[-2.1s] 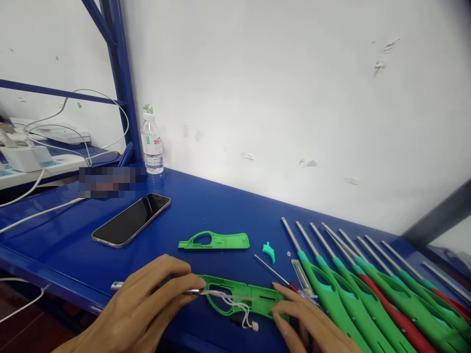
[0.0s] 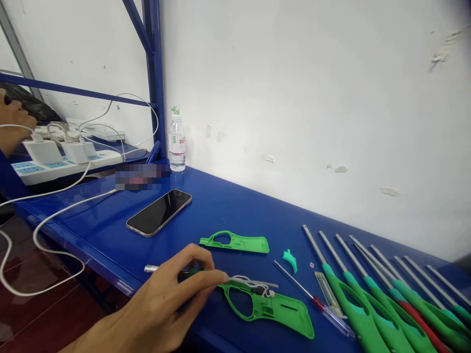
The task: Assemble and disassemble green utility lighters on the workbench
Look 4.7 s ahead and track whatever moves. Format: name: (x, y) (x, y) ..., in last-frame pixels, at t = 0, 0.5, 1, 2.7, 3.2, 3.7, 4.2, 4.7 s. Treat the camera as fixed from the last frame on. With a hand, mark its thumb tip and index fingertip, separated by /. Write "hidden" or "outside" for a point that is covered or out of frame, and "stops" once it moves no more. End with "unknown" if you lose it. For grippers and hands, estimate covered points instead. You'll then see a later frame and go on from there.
metal nozzle tube with wires: (197, 274) (198, 273) (219, 275) (218, 277) (218, 278) (221, 280) (222, 281) (239, 285)
left hand: (203, 275)/(227, 276) (205, 276)/(228, 266) (226, 279)/(246, 276) (225, 281)/(249, 274) (227, 282)/(250, 274) unknown

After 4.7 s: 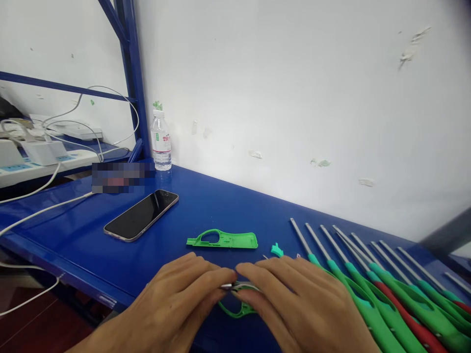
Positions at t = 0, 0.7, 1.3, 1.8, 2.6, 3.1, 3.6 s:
green lighter housing half: (241, 308) (241, 308) (229, 301) (240, 293) (230, 291) (226, 292) (225, 293)
metal nozzle tube with wires: (224, 286) (225, 288) (211, 278) (208, 273) (208, 278) (213, 283) (212, 282)
left hand: (216, 291)/(234, 280) (217, 289)/(235, 285) (192, 276)/(220, 282) (196, 267)/(223, 267) (197, 272)/(216, 276) (193, 276)/(219, 285) (196, 278)/(212, 292)
right hand: (248, 285)/(237, 269) (256, 278)/(243, 291) (234, 268)/(232, 283) (219, 301)/(223, 261) (246, 296)/(224, 283) (244, 301)/(226, 297) (243, 298)/(224, 288)

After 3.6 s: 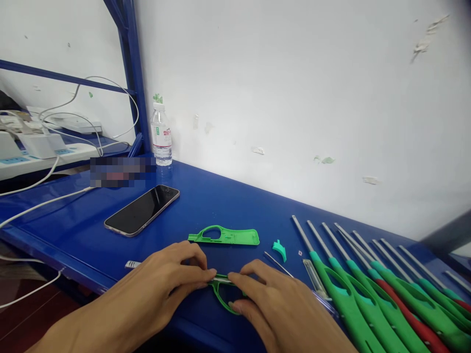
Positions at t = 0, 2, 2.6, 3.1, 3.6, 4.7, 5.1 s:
green lighter housing half: (227, 288) (243, 295) stops
metal nozzle tube with wires: (213, 277) (190, 272) (189, 272) (202, 280) (199, 279) (162, 267) (162, 267)
left hand: (197, 273)/(213, 287) (186, 277)/(203, 283) (183, 280)/(198, 283) (173, 275)/(210, 271) (189, 271)/(211, 270) (224, 286)/(244, 290) (221, 263)/(243, 263)

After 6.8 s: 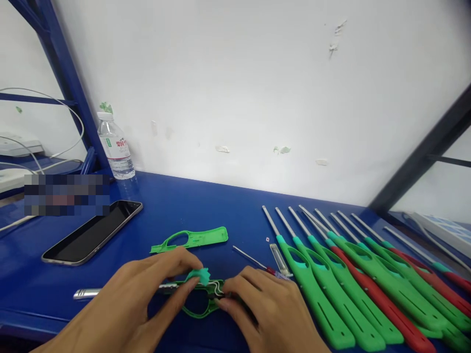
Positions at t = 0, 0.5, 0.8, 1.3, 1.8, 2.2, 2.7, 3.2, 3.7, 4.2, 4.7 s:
teal plastic trigger: (200, 277) (186, 284) (184, 287) (189, 293) (200, 296) (204, 295) stops
left hand: (197, 279)/(197, 264) (180, 278)/(189, 273) (171, 276)/(181, 273) (177, 273)/(187, 288) (170, 277)/(198, 295) (184, 275)/(194, 302) (168, 281)/(204, 290) (174, 277)/(207, 287) (197, 290)/(207, 301) (191, 291)/(206, 308) (190, 294)/(206, 304)

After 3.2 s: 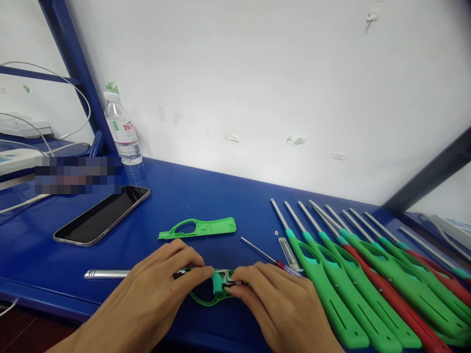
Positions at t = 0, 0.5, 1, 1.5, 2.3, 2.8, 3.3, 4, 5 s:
green lighter housing half: (221, 291) (224, 287) (224, 288) (224, 287) (224, 288) (223, 288) (224, 288) (233, 286) (233, 286)
left hand: (183, 264)/(216, 275) (207, 278)/(216, 289) (200, 279)/(215, 296) (199, 281)/(215, 292) (200, 279)/(212, 299) (199, 279)/(214, 297) (198, 279)/(215, 295) stops
right hand: (235, 281)/(232, 287) (235, 284)/(233, 292) (239, 283)/(229, 293) (236, 281)/(235, 293) (236, 282)/(234, 297) (236, 285)/(234, 303) (237, 283)/(232, 297) (278, 248)/(273, 250) (273, 250)/(261, 260)

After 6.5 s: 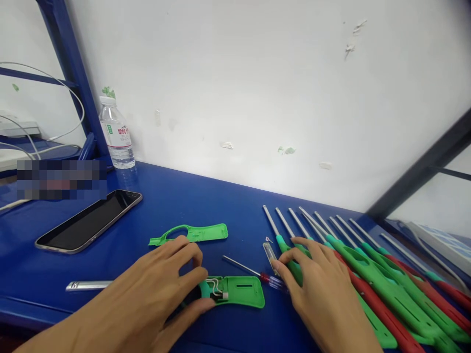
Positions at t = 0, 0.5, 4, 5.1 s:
tiny white plastic ring: (267, 239) (267, 239) (209, 307) hidden
left hand: (207, 285)/(208, 285) (264, 240)/(264, 228) (220, 310)/(187, 311) (217, 291)/(200, 304)

